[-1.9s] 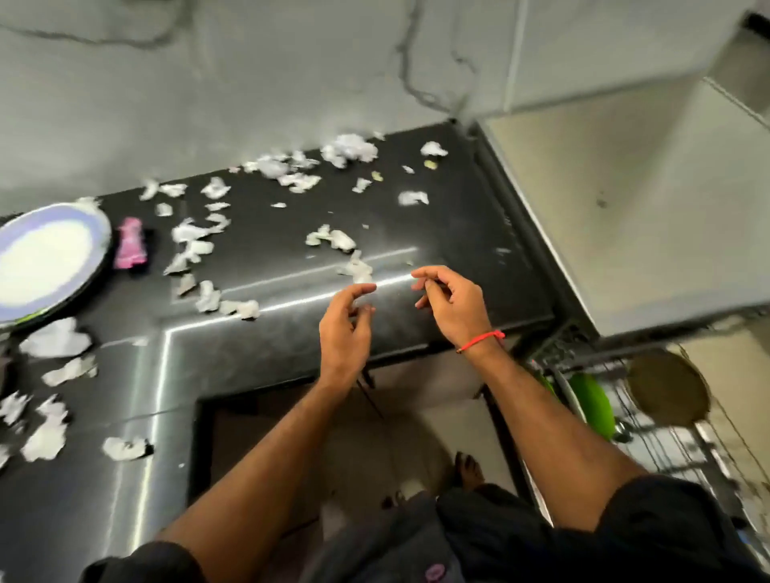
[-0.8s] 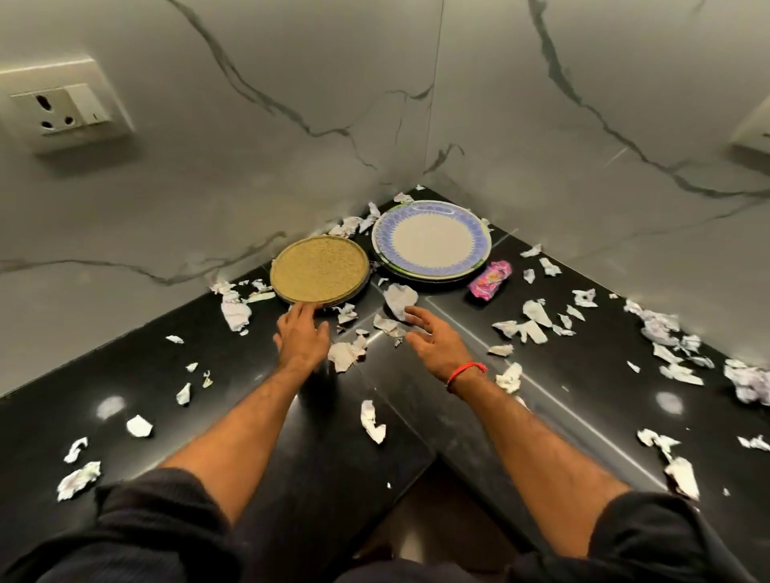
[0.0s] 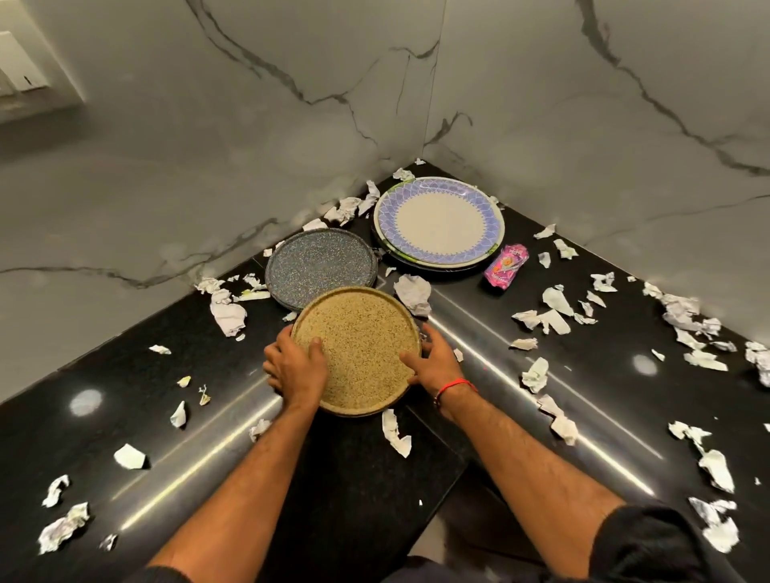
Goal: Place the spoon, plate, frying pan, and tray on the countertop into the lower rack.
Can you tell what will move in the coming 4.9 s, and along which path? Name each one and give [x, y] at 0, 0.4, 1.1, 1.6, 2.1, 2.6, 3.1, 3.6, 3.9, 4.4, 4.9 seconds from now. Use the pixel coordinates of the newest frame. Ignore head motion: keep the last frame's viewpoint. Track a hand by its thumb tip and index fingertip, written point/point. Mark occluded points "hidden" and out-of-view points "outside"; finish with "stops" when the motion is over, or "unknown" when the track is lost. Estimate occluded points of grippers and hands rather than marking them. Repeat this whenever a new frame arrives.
tan speckled plate: [356, 350] [490, 330] outside hidden outside outside outside outside outside outside hidden
left hand: [319, 336]/[292, 327] [436, 317]/[439, 296] outside outside outside outside outside outside outside outside [440, 438]/[429, 406]
right hand: [405, 353]/[421, 323] [559, 361]/[571, 343] outside unknown

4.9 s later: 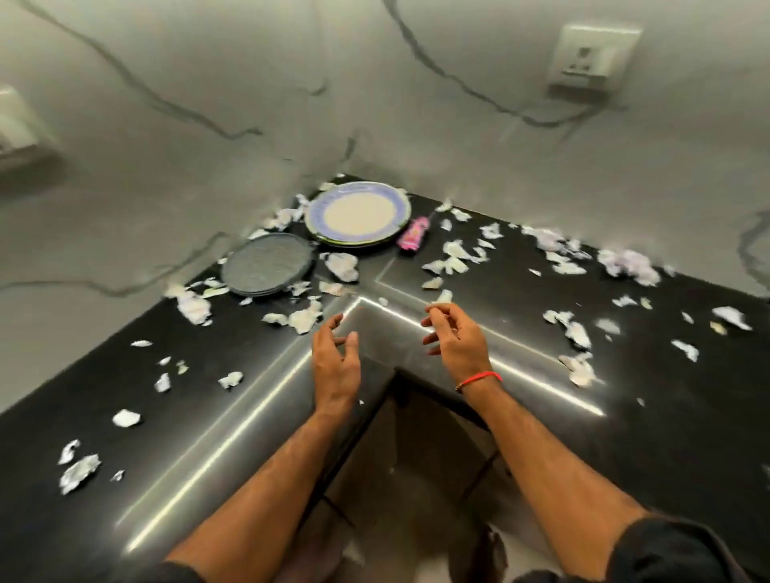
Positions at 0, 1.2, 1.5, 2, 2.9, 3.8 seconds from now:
dark gray speckled plate: [267, 263] [261, 252] [257, 258] [283, 256] [534, 275] outside
left hand: [352, 335]/[342, 316] [252, 280]/[243, 300] [244, 291]/[237, 304] [250, 302]/[251, 299] [484, 257]/[489, 251] outside
right hand: [433, 314]/[426, 315] [304, 274]/[301, 260] [310, 279]/[306, 268] [333, 264]/[340, 256] [604, 275]/[596, 285] outside

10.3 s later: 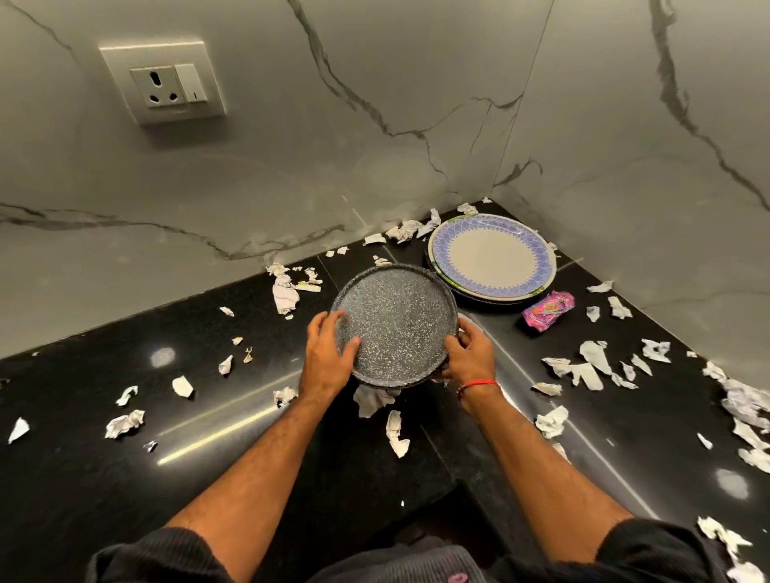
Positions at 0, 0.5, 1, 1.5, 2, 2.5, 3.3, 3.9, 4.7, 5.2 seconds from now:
dark gray speckled plate: [393, 325] [476, 344] [536, 404] [612, 462] outside hidden hidden outside outside outside
left hand: [358, 339]/[344, 311] [410, 333]/[403, 312] [507, 392]/[463, 353] [577, 418]/[546, 375] outside outside unknown
right hand: [448, 339]/[447, 319] [531, 364]/[545, 347] [573, 429]/[611, 406] [690, 501]/[712, 503] outside unknown

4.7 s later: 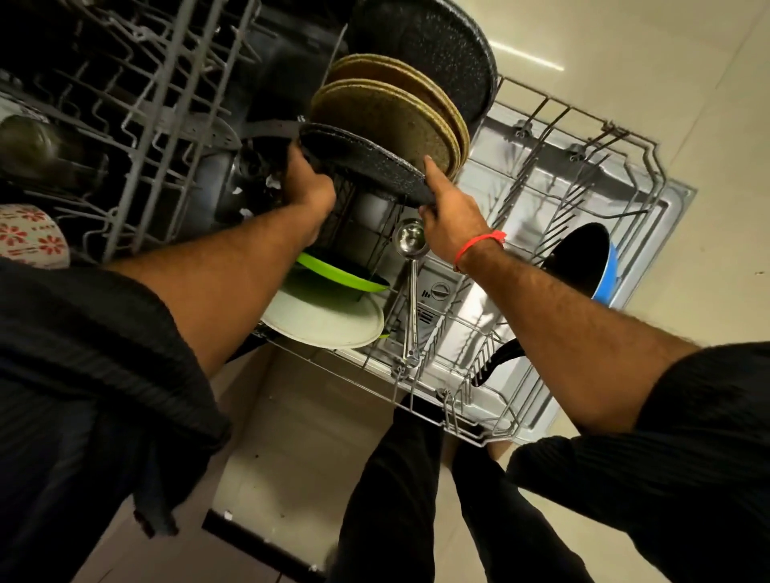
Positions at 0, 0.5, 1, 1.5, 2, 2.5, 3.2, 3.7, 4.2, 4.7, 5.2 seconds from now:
left hand: [315, 173]/[297, 141] [320, 299]/[304, 259] unknown
right hand: [432, 210]/[429, 157] [465, 279]/[453, 217] unknown

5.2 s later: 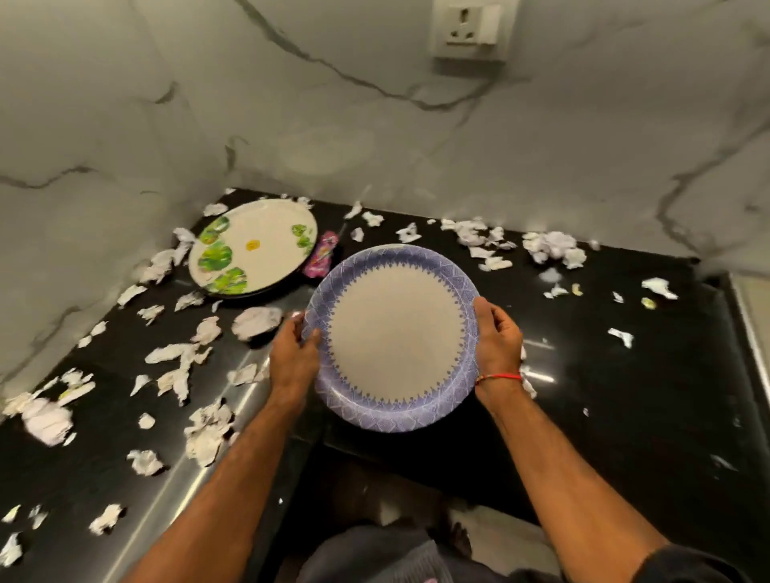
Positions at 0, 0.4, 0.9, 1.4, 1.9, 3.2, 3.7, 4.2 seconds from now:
white plate with blue patterned rim: [395, 337] [520, 398] outside outside hidden outside outside outside
left hand: [318, 332]/[309, 317] [442, 353]/[432, 330] [674, 543]/[676, 526] outside outside outside outside outside
right hand: [475, 300]/[467, 305] [612, 431]/[618, 423] outside unknown

